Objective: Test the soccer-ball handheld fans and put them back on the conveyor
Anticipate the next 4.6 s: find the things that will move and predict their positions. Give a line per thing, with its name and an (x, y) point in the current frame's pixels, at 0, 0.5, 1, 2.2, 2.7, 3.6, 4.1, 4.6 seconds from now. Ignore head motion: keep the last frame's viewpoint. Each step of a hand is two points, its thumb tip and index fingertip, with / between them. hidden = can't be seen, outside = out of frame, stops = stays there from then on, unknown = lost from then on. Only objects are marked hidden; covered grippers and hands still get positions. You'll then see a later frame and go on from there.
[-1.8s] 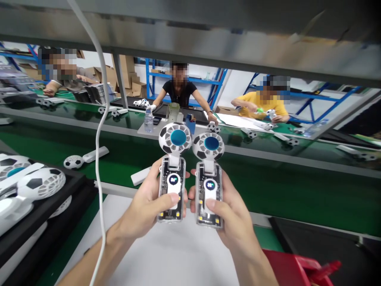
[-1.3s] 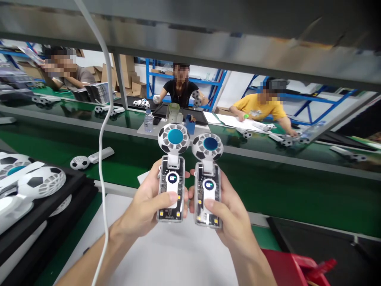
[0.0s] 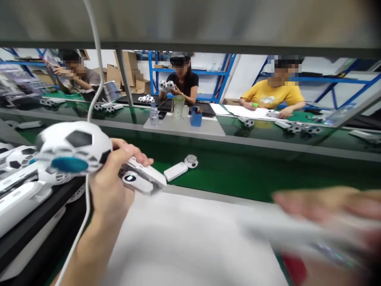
soccer-ball handheld fan: (107, 163) (154, 163) (158, 164) (177, 177) (172, 182) (160, 161) (163, 164) (168, 163)
soccer-ball handheld fan: hidden (222, 165) (220, 170) (213, 155) (217, 158) (210, 158) (251, 175) (251, 175)
left hand: (135, 146)/(128, 152) (178, 163)/(166, 162) (180, 162)/(169, 162) (191, 190)/(192, 165) (185, 192)/(188, 162) (183, 162)/(173, 156) (177, 157)/(172, 159) (177, 157)/(170, 163)

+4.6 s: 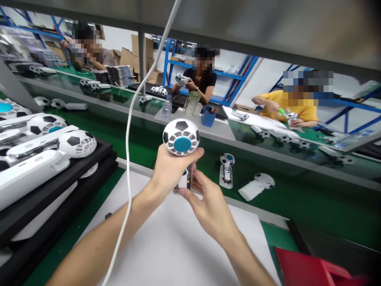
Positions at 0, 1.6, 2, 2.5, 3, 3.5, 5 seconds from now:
soccer-ball handheld fan: (183, 156) (170, 154) (178, 156) stops
soccer-ball handheld fan: (257, 187) (287, 191) (287, 163) outside (366, 175) (316, 161) (260, 157)
soccer-ball handheld fan: (148, 143) (148, 143) (241, 179) (245, 178) (203, 219) hidden (252, 146)
left hand: (205, 151)/(194, 156) (174, 160)/(174, 153) (214, 191)/(215, 174) (206, 165)/(194, 148) (183, 205)/(174, 196) (226, 170)/(222, 157) (219, 178)/(214, 152)
right hand: (180, 187)/(179, 173) (283, 178)/(283, 178) (299, 173)/(279, 156) outside/(350, 173) (361, 187)/(325, 168) (300, 178)/(282, 159) (241, 176)/(248, 144)

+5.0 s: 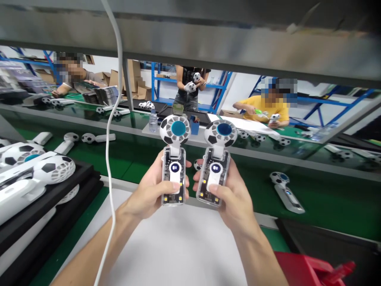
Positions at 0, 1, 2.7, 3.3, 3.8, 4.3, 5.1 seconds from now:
soccer-ball handheld fan: (216, 164) (220, 164) hidden (209, 179) (262, 194) stops
soccer-ball handheld fan: (174, 161) (180, 170) (156, 167) (118, 174) (160, 176) (200, 167) (192, 179)
left hand: (183, 187)/(182, 162) (192, 195)/(189, 170) (174, 168)/(166, 161) (154, 164)/(145, 165) (180, 169)/(172, 170) (193, 181)/(193, 161) (188, 172)/(191, 167)

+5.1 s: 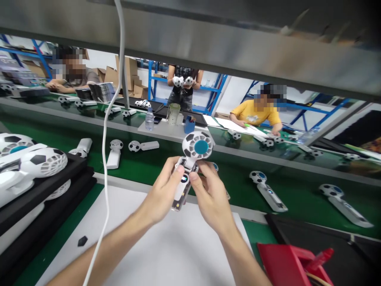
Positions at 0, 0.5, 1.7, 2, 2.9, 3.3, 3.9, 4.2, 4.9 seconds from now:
soccer-ball handheld fan: (189, 169) (158, 174) (149, 179) (170, 172) (260, 231) (259, 231) stops
soccer-ball handheld fan: (114, 153) (114, 153) (114, 153) (114, 153) (141, 157) (137, 161) (142, 145) (148, 141) (160, 135)
soccer-ball handheld fan: (143, 146) (143, 146) (143, 146) (143, 146) (143, 146) (171, 150) (171, 150) (168, 147) (197, 154)
left hand: (185, 165)/(188, 162) (176, 164)/(162, 152) (171, 164)/(160, 149) (161, 148)/(165, 147) (152, 170)/(147, 167) (145, 163)/(143, 163) (150, 152)/(151, 148) (158, 152)/(157, 143) (162, 164)/(165, 135)
right hand: (187, 172)/(185, 159) (158, 204)/(163, 168) (150, 206)/(150, 187) (174, 196)/(172, 177) (230, 223)/(230, 210) (177, 156)/(179, 150) (186, 152)/(184, 159) (188, 164)/(182, 163) (197, 178)/(188, 161)

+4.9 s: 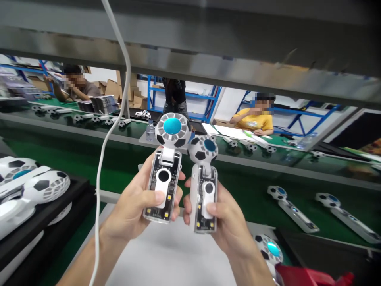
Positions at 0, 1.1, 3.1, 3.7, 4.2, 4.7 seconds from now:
soccer-ball handheld fan: (167, 168) (171, 171) (162, 182) (158, 181) (164, 177) (203, 193)
soccer-ball handheld fan: (204, 184) (208, 179) (213, 182) (215, 175) (275, 203) (275, 203)
soccer-ball handheld fan: (111, 176) (111, 176) (111, 176) (111, 176) (208, 194) (222, 213)
left hand: (169, 192)/(170, 158) (181, 190)/(173, 159) (163, 187)/(165, 177) (168, 183)/(160, 175) (160, 187)/(159, 179) (212, 247)/(220, 207)
right hand: (203, 203)/(193, 182) (201, 196)/(203, 165) (206, 184)/(214, 180) (202, 192)/(205, 184) (202, 191)/(204, 184) (220, 175)/(217, 182)

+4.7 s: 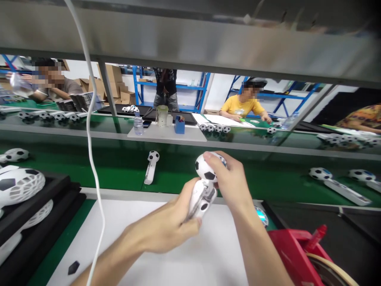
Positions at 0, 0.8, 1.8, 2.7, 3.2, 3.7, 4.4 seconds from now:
soccer-ball handheld fan: (152, 167) (152, 167) (152, 167) (152, 167) (152, 167) (152, 167) (198, 163)
soccer-ball handheld fan: (204, 185) (204, 188) (204, 189) (195, 181) hidden hidden (170, 175)
left hand: (199, 221)/(206, 184) (204, 207)/(197, 168) (208, 216)/(194, 168) (199, 206)/(186, 160) (158, 163)/(159, 154) (148, 166)/(156, 158) (147, 167)/(156, 161)
right hand: (203, 152)/(202, 160) (196, 173)/(211, 131) (201, 175)/(214, 128) (178, 170)/(174, 168) unknown

